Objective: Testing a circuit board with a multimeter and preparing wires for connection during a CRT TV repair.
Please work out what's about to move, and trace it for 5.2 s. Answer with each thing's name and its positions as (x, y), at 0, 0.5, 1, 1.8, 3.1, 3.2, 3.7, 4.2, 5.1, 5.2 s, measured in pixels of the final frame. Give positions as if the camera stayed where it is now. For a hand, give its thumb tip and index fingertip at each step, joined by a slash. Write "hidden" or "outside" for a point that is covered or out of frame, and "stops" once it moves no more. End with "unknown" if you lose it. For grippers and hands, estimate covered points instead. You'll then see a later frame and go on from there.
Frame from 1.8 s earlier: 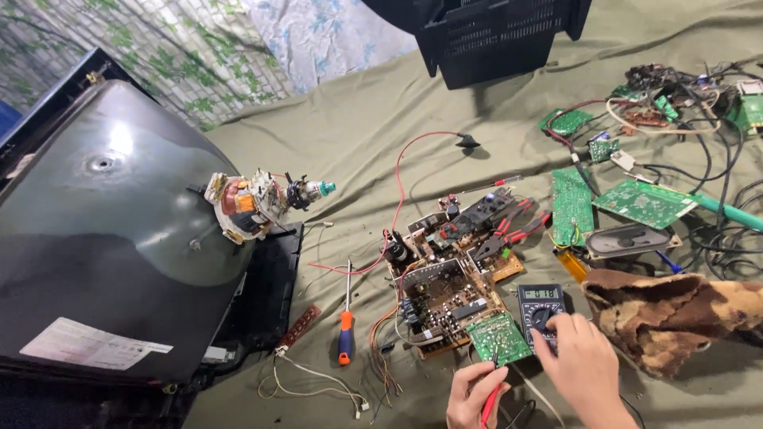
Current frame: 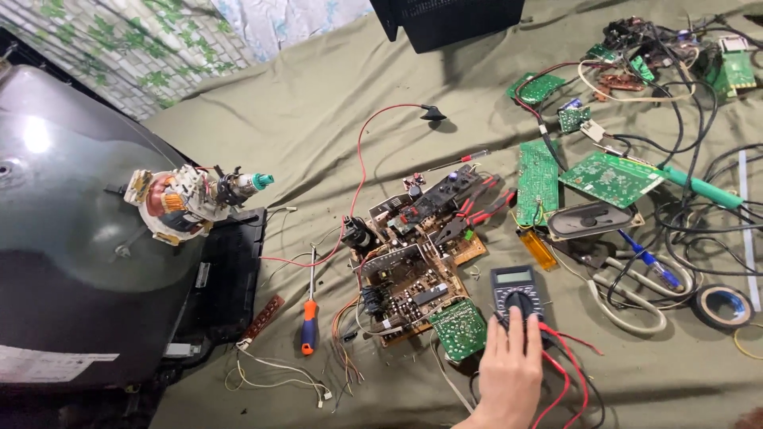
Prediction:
black digital multimeter: (517, 303) (554, 297) stops
small square green circuit board: (460, 329) (460, 329) (460, 329) (448, 330) (434, 352) (426, 349) (409, 366) (391, 340) stops
grey ribbon cable with taped splice: (453, 387) (453, 387) (453, 387) (435, 408) (413, 349) (406, 346) (395, 333) (417, 334) (446, 347) (448, 348)
left hand: (526, 344)/(534, 319) (593, 341)/(593, 325) (514, 318)/(503, 243) (440, 408)/(446, 413) (434, 362)/(443, 358) (431, 361)/(439, 360) (423, 341)/(428, 335) (436, 344)/(434, 343) (457, 360)/(453, 360) (456, 360)/(454, 361)

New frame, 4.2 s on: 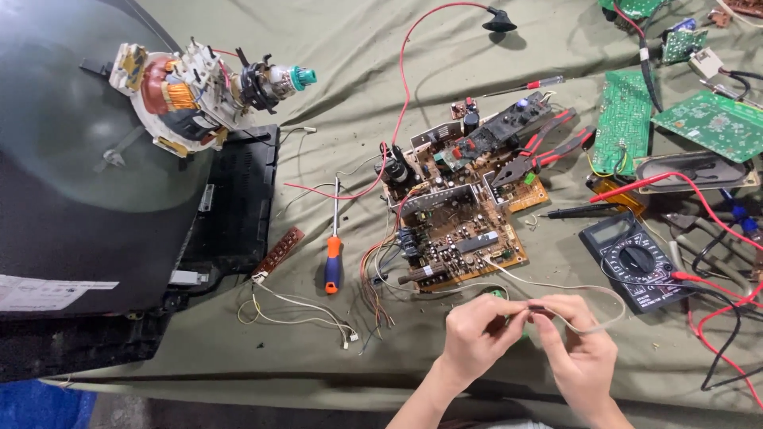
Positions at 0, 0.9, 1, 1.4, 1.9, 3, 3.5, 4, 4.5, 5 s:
grey ribbon cable with taped splice: (535, 307) (554, 322) (554, 322) (553, 322) (546, 311) (551, 318) (547, 311) (561, 340) stops
left hand: (525, 312)/(523, 311) (539, 329)/(534, 328) (536, 328)/(536, 329) (533, 329)/(533, 328) (535, 319)/(532, 319) (534, 321)/(534, 324) (531, 320)/(531, 319) (545, 343)/(544, 340) (548, 340)/(544, 332) (549, 349)/(552, 334)
right hand: (540, 316)/(534, 306) (552, 323)/(560, 337) (553, 324)/(562, 338) (557, 326)/(561, 331) (550, 321)/(548, 314) (576, 304)/(555, 325) (579, 315)/(559, 337) (570, 347)/(564, 345) (560, 349)/(561, 351) (563, 346)/(569, 354)

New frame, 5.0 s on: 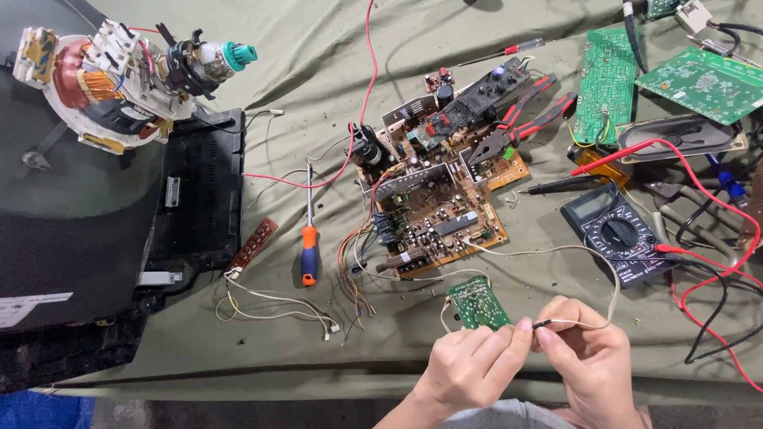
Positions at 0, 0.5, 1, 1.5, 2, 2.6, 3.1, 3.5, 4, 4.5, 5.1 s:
grey ribbon cable with taped splice: (542, 323) (538, 333) (539, 343) (531, 339) (528, 339) (528, 347) (519, 342) (514, 337) (518, 337) (515, 331) (521, 326)
left hand: (523, 339)/(526, 323) (523, 333)/(522, 338) (522, 347)/(518, 353) (513, 345)/(502, 354) (509, 343)/(498, 352) (517, 346)/(518, 342) (508, 342)/(514, 342) (499, 334)/(506, 336) (507, 335)/(509, 337) (499, 332)/(512, 337) (508, 334)/(516, 331)
right hand: (540, 332)/(546, 339) (548, 334)/(542, 345) (571, 334)/(545, 354) (557, 334)/(528, 346) (555, 337)/(531, 347) (542, 353)/(536, 353) (531, 346)/(526, 345) (520, 342)/(519, 338) (525, 342)/(521, 340) (523, 333)/(526, 328) (528, 325)/(540, 335)

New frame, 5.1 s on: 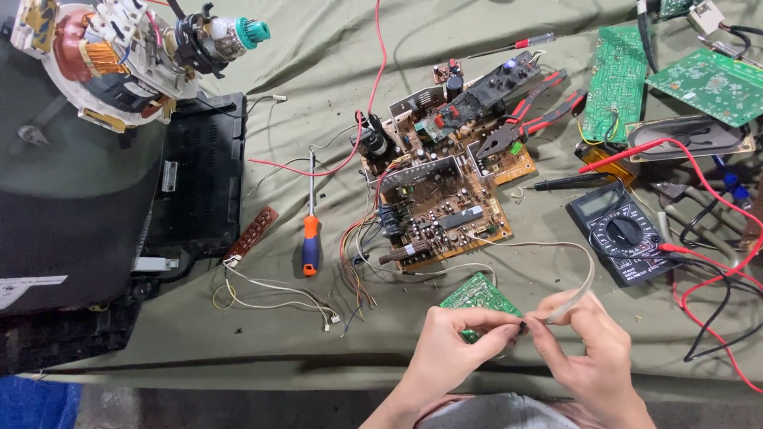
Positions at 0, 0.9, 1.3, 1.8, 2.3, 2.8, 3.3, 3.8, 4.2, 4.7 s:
small square green circuit board: (480, 300) (480, 300) (479, 296) (488, 317) (496, 320) (490, 332) (502, 293) (497, 262) (545, 268) (545, 268)
grey ribbon cable with taped splice: (526, 322) (531, 330) (512, 338) (502, 325) (508, 316) (522, 329) (533, 230) (526, 181) (618, 215) (618, 215)
left hand: (514, 329)/(521, 326) (517, 329)/(522, 331) (504, 332)/(507, 332) (498, 316)/(503, 315) (505, 324)/(495, 306) (510, 323)/(526, 294) (541, 215)/(544, 210) (543, 160)/(542, 165) (471, 75)/(479, 71) (420, 75)/(425, 78)
right hand: (533, 320)/(544, 331) (533, 331)/(537, 333) (514, 319)/(509, 327) (510, 309)/(504, 316) (516, 307)/(515, 302) (515, 311)/(527, 298) (544, 225)/(568, 223) (512, 265)/(499, 252) (361, 422)/(374, 386) outside

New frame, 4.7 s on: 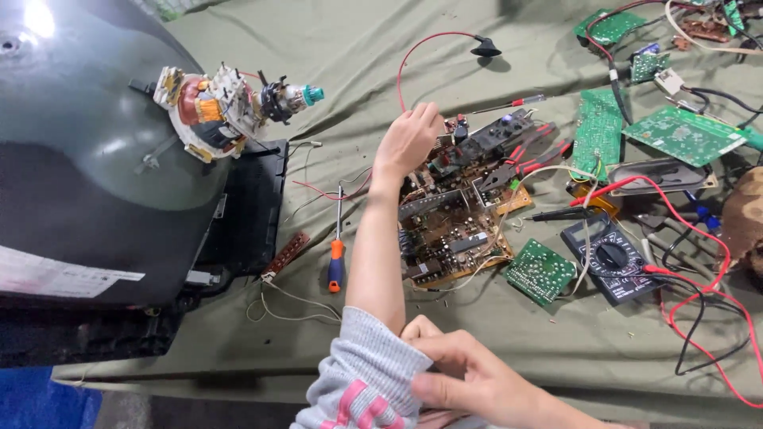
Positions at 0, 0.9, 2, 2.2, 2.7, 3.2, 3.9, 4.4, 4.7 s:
grey ribbon cable with taped splice: (587, 220) (587, 220) (587, 220) (587, 220) (587, 220) (524, 257) (502, 290) stops
left hand: (430, 126)/(434, 128) (453, 126)/(459, 119) (381, 222)/(405, 208) outside/(511, 420) (521, 411)/(511, 412) (519, 271)/(515, 244) (495, 281)/(497, 282) (493, 286)/(501, 285) (502, 293)/(509, 289)
right hand: (416, 379)/(406, 392) (358, 255)/(357, 237) (427, 357)/(428, 353) (482, 398)/(475, 381) (576, 309)/(577, 304) (543, 266)/(532, 257) (515, 296)/(513, 290) (521, 297)/(517, 289) (521, 303)/(518, 294)

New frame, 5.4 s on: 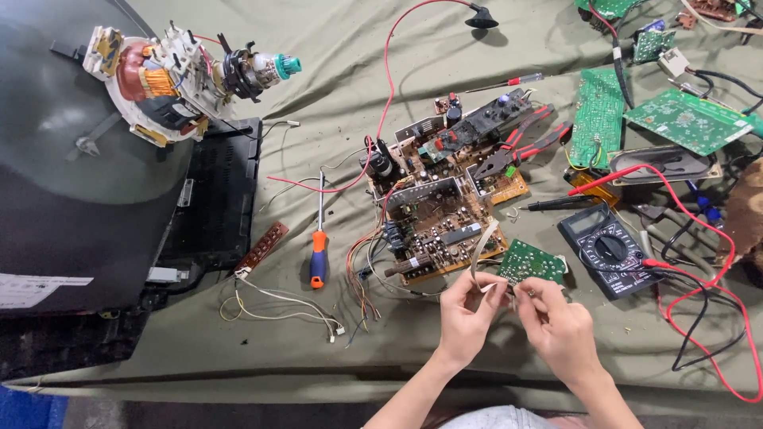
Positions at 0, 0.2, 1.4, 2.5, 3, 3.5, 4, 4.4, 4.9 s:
grey ribbon cable with taped splice: (510, 288) (514, 289) (507, 305) (505, 300) (509, 299) (517, 299) (540, 292) (533, 300) (532, 305)
left hand: (502, 287)/(503, 286) (505, 287)/(508, 284) (499, 287)/(486, 298) (510, 282)/(493, 293) (512, 282)/(491, 297) (505, 281)/(491, 288) (520, 288)/(508, 276) (512, 288)/(500, 274) (512, 288)/(492, 267)
right hand: (521, 298)/(524, 292) (522, 295)/(526, 290) (515, 317)/(514, 314) (520, 310)/(523, 310) (515, 315)/(520, 319) (518, 310)/(527, 289) (525, 295)/(528, 301) stops

